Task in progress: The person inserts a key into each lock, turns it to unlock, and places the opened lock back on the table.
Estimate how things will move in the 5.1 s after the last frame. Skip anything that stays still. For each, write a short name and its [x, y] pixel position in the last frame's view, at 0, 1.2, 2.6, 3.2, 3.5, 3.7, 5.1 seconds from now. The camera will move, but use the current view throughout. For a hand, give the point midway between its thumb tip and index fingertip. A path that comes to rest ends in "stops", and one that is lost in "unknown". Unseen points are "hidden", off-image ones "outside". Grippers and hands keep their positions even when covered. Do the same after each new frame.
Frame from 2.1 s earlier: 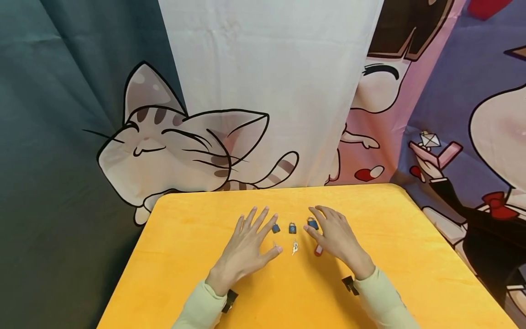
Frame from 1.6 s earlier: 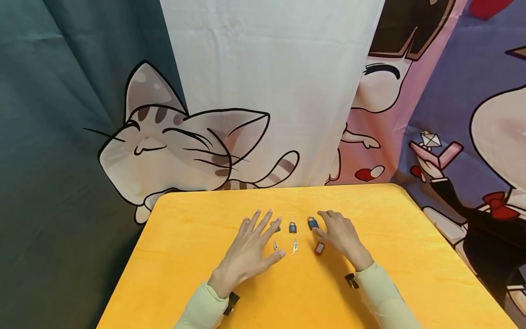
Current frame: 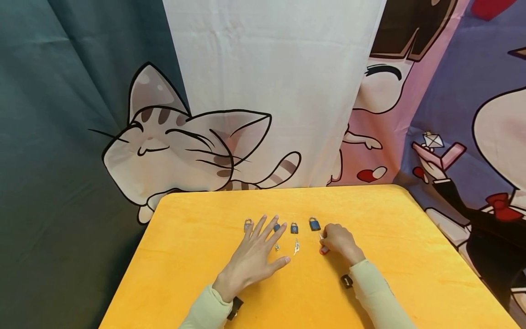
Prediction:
key with red tag: [324, 246] [319, 233] [298, 243] [293, 247] [291, 248] [293, 249] [297, 237]
right hand: [323, 243] [319, 225] [296, 237] [291, 243] [290, 244] [290, 242] [298, 242]

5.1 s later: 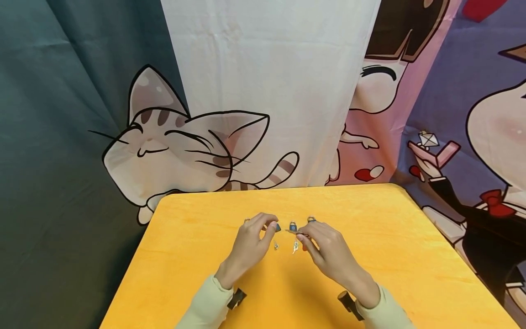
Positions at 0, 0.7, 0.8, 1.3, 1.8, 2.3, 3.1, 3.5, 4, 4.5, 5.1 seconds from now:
key with red tag: [294, 233] [306, 227] [308, 227] [316, 230] [317, 232] [317, 232] [323, 233] [324, 233] [327, 233] [324, 229] [319, 225]
large blue padlock: [311, 220] [311, 220] [311, 220] [311, 220] [314, 223] [315, 222] [317, 224] [320, 224] [323, 226] [323, 219] [317, 211]
left hand: [278, 226] [304, 226] [306, 226] [313, 219] [315, 220] [315, 225] [319, 229] [322, 227] [323, 234] [325, 223] [320, 213]
right hand: [296, 239] [309, 233] [311, 232] [317, 236] [316, 238] [317, 238] [323, 239] [324, 240] [327, 239] [325, 236] [322, 233]

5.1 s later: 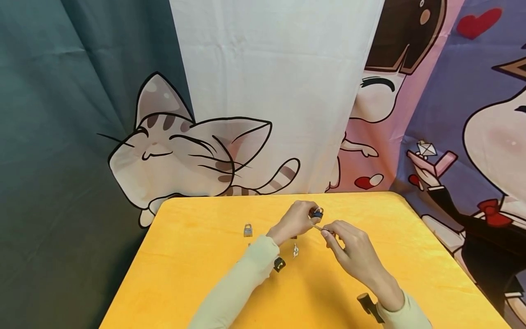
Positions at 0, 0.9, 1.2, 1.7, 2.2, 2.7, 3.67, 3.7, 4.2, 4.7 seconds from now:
key with red tag: [319, 228] [307, 225] [303, 226] [300, 230] [289, 227] [283, 228] [290, 241] [290, 241] [288, 236] [293, 248]
large blue padlock: [317, 214] [294, 206] [285, 207] [272, 210] [265, 213] [266, 216] [275, 225] [275, 225] [276, 226] [278, 228]
left hand: [321, 218] [298, 210] [288, 210] [274, 212] [266, 214] [267, 217] [274, 226] [274, 226] [277, 227] [279, 229]
right hand: [322, 237] [309, 231] [306, 233] [298, 234] [293, 234] [286, 235] [284, 238] stops

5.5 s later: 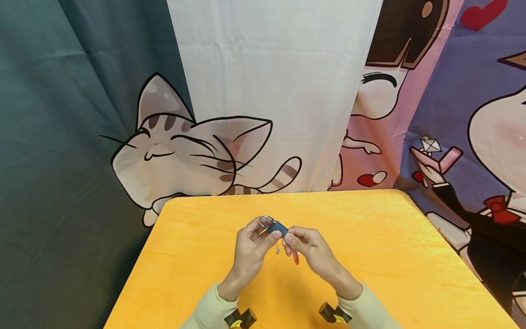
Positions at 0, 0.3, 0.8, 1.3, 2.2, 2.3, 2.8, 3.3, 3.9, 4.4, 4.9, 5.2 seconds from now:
key with red tag: [293, 250] [291, 252] [288, 254] [281, 252] [280, 259] [278, 263] [277, 267] [271, 265] hidden hidden hidden hidden
large blue padlock: [276, 228] [276, 229] [276, 230] [275, 229] [281, 237] [281, 238] [282, 240] [281, 239] [282, 238] [281, 235] stops
left hand: [279, 232] [278, 234] [278, 235] [280, 233] [288, 242] [289, 244] [288, 247] [285, 245] [282, 243] [280, 241] [281, 240] [283, 237]
right hand: [285, 244] [283, 245] [281, 245] [281, 239] [284, 228] [283, 230] [285, 236] [287, 234] [292, 233] [297, 236] [299, 229] [310, 222]

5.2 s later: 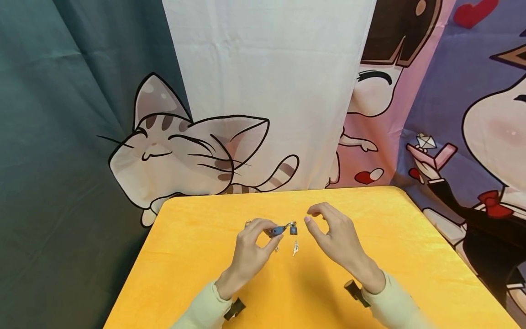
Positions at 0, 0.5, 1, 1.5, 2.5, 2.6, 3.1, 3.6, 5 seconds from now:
key with red tag: hidden [284, 247] [299, 243] [307, 243] [311, 243] stops
large blue padlock: [279, 230] [288, 225] [301, 222] [309, 222] [311, 225] stops
left hand: [280, 235] [292, 229] [304, 225] [312, 225] [315, 228] [314, 228] [311, 224] [315, 213] [278, 218]
right hand: [307, 219] [314, 221] [308, 245] [304, 258] [302, 262] [302, 263] [302, 263] [302, 261] [296, 225]

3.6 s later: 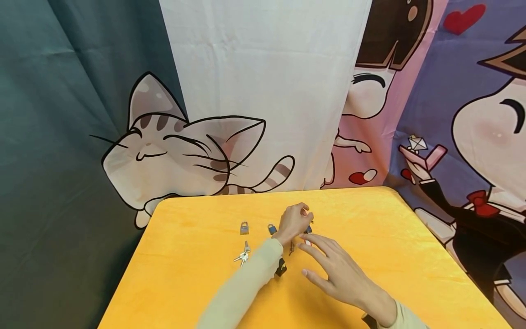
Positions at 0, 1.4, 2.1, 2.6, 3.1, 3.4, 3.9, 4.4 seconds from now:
left hand: [311, 213] [275, 218] [266, 227] [267, 233] [267, 236] stops
right hand: [299, 260] [293, 225] [291, 222] [289, 230] [291, 243] [292, 248] stops

